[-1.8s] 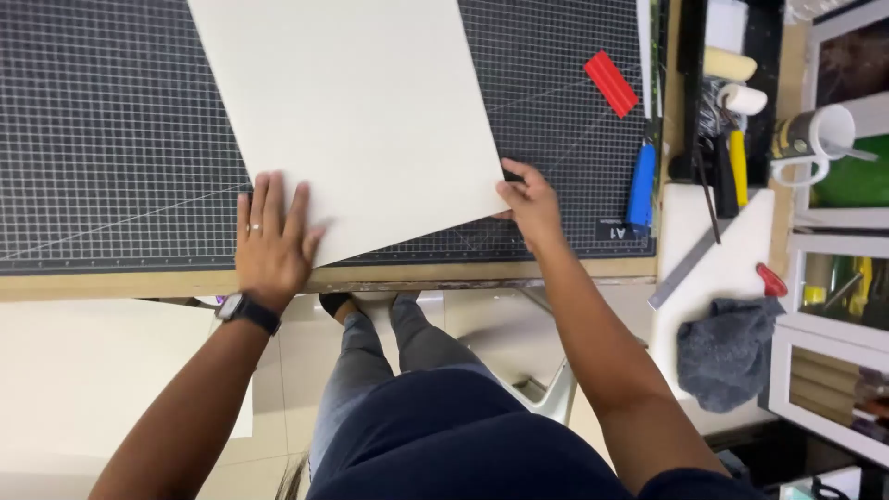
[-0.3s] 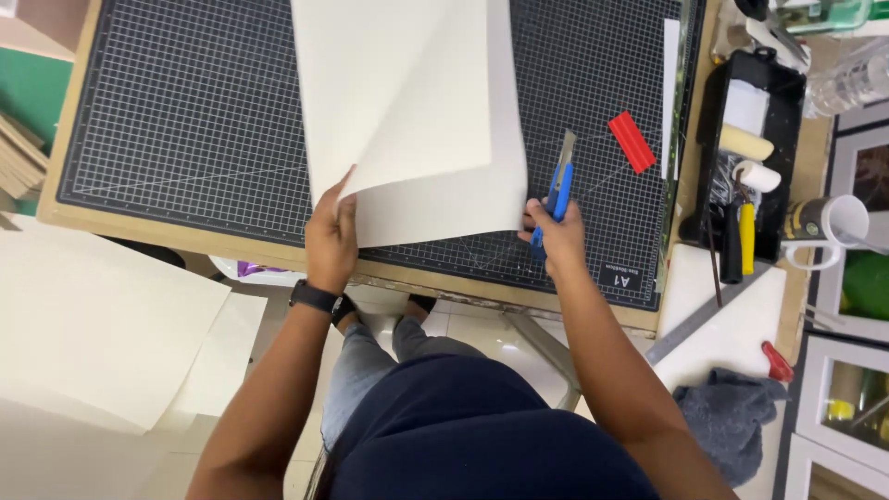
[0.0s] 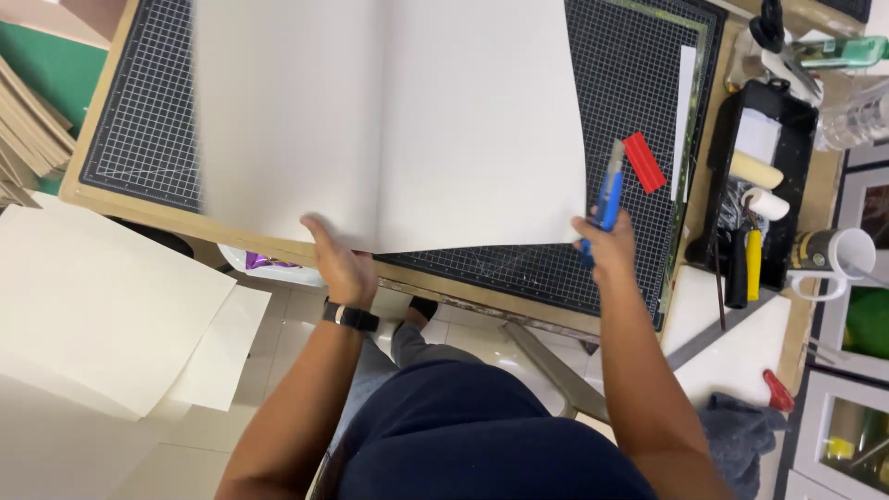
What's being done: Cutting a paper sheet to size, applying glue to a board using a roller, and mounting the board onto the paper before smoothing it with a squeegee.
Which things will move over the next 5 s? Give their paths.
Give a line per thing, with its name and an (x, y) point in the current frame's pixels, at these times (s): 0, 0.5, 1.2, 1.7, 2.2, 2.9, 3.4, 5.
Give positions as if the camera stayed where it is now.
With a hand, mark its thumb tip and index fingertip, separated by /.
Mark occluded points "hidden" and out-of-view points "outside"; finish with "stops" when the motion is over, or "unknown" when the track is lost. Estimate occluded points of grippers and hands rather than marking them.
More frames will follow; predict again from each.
white paper sheet: (417, 111) (414, 98) (389, 87) (377, 70) stops
blue utility knife: (608, 199) (667, 129) (440, 78) outside outside (396, 32) (403, 55) (447, 206)
left hand: (305, 218)/(328, 206) (485, 248)/(492, 236) (406, 39)/(390, 5) (388, 29)/(378, 4) (386, 29)/(380, 3) (384, 31)/(378, 1) (378, 25)/outside unknown
right hand: (573, 219)/(598, 212) (640, 146)/(669, 144) (437, 99)/(464, 67) (388, 18)/outside (392, 23)/outside (408, 67)/(405, 23) (413, 86)/(413, 46) (450, 238)/(452, 198)

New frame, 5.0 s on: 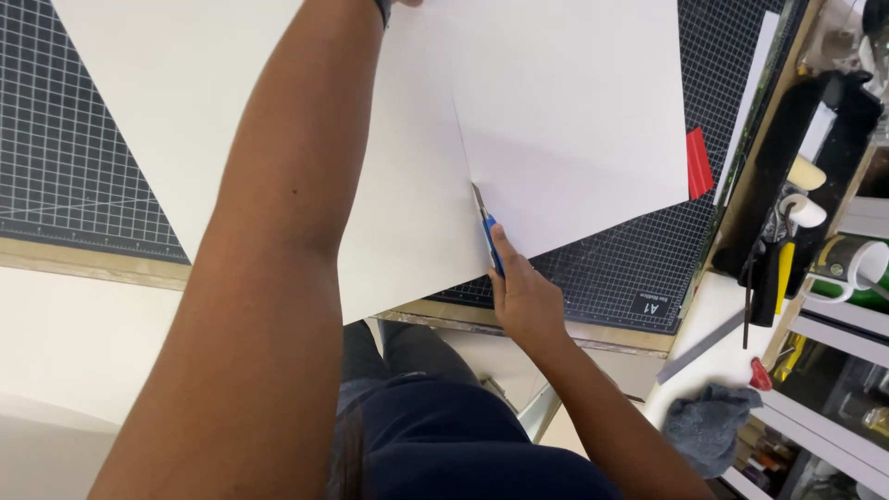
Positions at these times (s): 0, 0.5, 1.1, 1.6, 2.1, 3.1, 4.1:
white paper sheet: (486, 97) (486, 97) (486, 97) (486, 97) (549, 59) (532, 90) (532, 90)
white paper sheet: hidden hidden (292, 138) (295, 142) (101, 258) outside hidden
blue utility knife: (492, 239) (505, 301) (649, 304) (706, 257) (693, 245) stops
right hand: (493, 274)/(497, 228) (509, 335)/(511, 295) (639, 314)/(651, 302) (681, 284)/(741, 249) (546, 212)/(575, 174) (463, 223)/(501, 183) (518, 433)/(522, 431)

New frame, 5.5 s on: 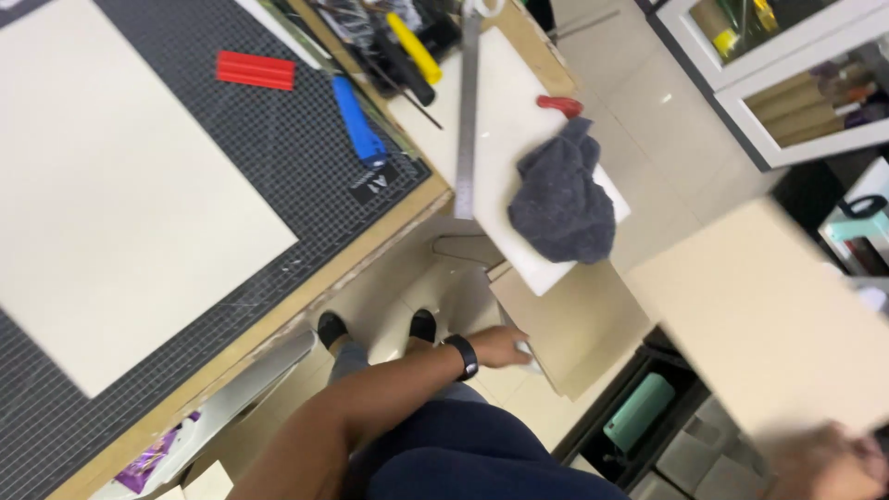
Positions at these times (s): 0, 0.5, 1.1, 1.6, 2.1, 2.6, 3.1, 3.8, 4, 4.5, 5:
brown board: (771, 333) (274, 114) (77, 194) (92, 201) stops
cream roller with black handle: (389, 53) (389, 53) (389, 53) (389, 53) (389, 53) (389, 53) (369, 11) outside outside (388, 2) outside
small white roller with yellow handle: (406, 36) (406, 36) (406, 36) (396, 28) (413, 27) (449, 61) (457, 66) stops
left hand: (534, 356)/(530, 337) (266, 251)/(245, 219) (68, 291)/(13, 284) (279, 179)/(279, 153) (425, 104)/(420, 68) (414, 93)/(406, 77) (404, 96)/(407, 95) (402, 97)/(407, 96) stops
right hand: (812, 418)/(828, 427) (402, 242)/(416, 238) (233, 205)/(249, 189) (388, 75)/(396, 50) (433, 51)/(425, 25) (445, 44)/(446, 28) (408, 49)/(390, 14) outside outside outside outside

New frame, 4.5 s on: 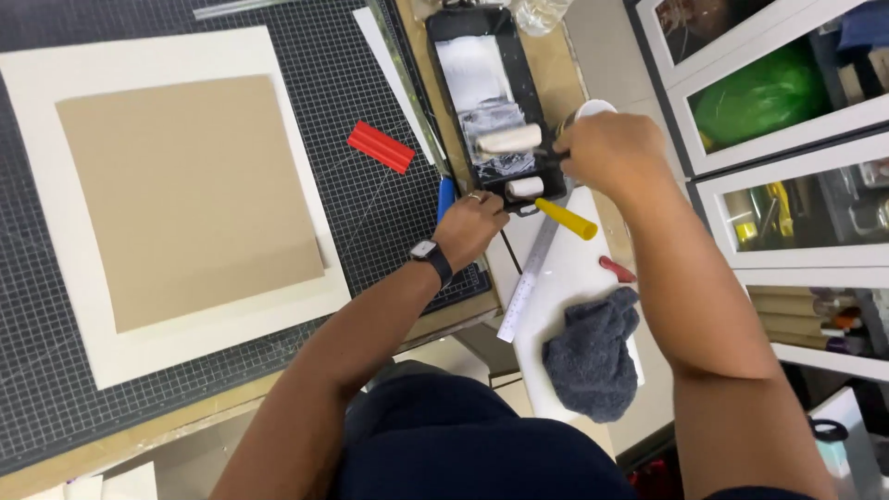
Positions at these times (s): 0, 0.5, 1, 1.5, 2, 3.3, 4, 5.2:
cream roller with black handle: (522, 150) (509, 123) (518, 145) (521, 140) (516, 141) (244, 283) (254, 224) (138, 141)
left hand: (499, 220)/(504, 221) (499, 218)/(499, 223) (503, 220)/(502, 221) (503, 223)/(501, 220) (500, 238)/(509, 218) (168, 320)/(159, 292) (164, 323)/(149, 292) (148, 331)/(145, 311)
right hand: (565, 163)/(569, 158) (556, 148)/(554, 141) (559, 165)/(565, 157) (564, 158)/(567, 150) (557, 158)/(559, 146) (220, 366)/(234, 326) (235, 295)/(242, 258) (120, 226)/(114, 185)

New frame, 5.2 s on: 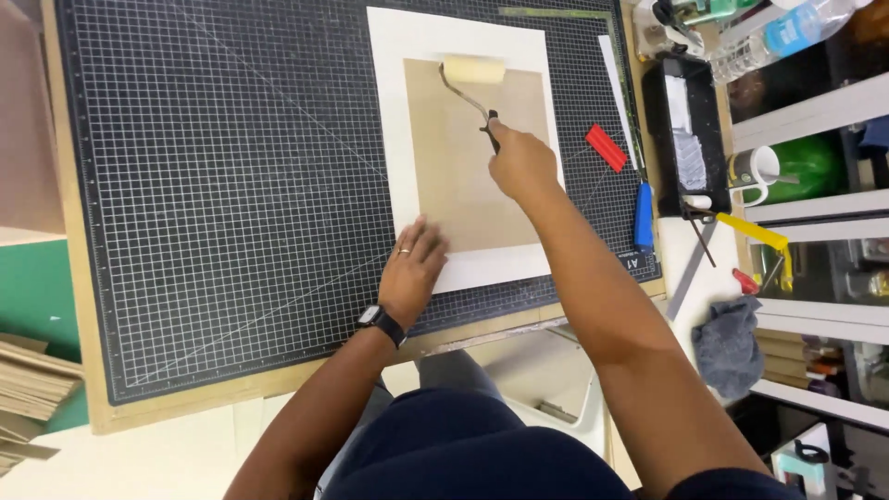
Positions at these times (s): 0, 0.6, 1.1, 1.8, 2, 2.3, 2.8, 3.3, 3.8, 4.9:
cream roller with black handle: (472, 100) (445, 123) (434, 101) (442, 182) (457, 267) (458, 281) (459, 279) (435, 109) (524, 170) (473, 89)
left hand: (446, 256)/(448, 239) (435, 268)/(439, 253) (437, 270)/(440, 252) (434, 274)/(435, 263) (420, 282)/(418, 272) (423, 283)/(418, 273) (423, 283)/(417, 272) (422, 285)/(414, 280) (428, 284)/(418, 271) (446, 273)/(415, 241)
right hand: (497, 165)/(490, 133) (470, 188)/(466, 151) (460, 171)/(454, 138) (467, 249)/(465, 211) (490, 341)/(488, 300) (490, 354)/(489, 313) (494, 351)/(491, 310) (470, 168)/(452, 131) (610, 213)/(584, 178) (534, 71)/(512, 64)

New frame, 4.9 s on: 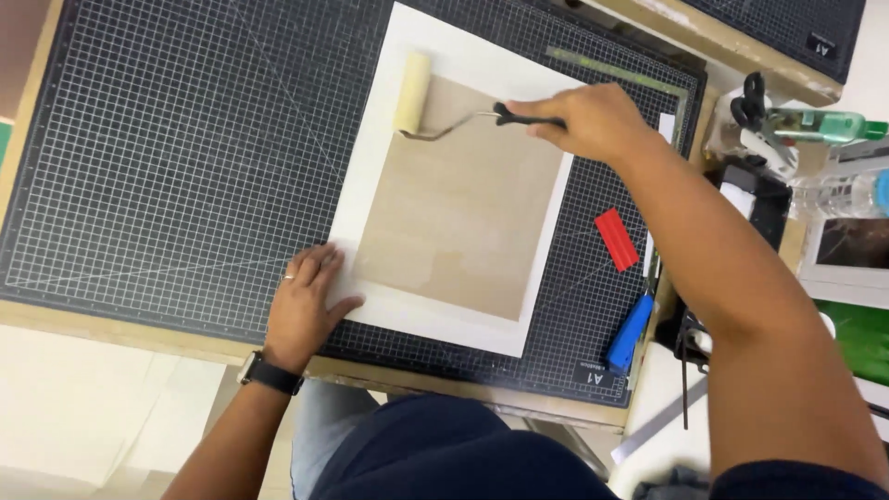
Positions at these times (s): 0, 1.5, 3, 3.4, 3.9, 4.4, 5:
cream roller with black handle: (458, 121) (579, 239) (516, 312) (559, 331) (572, 340) (495, 273) (472, 336)
right hand: (533, 125)/(512, 109) (675, 273)/(653, 244) (595, 348)/(562, 315) (637, 362)/(610, 330) (650, 389)/(626, 354) (497, 357)/(508, 324) (459, 412)/(479, 381)

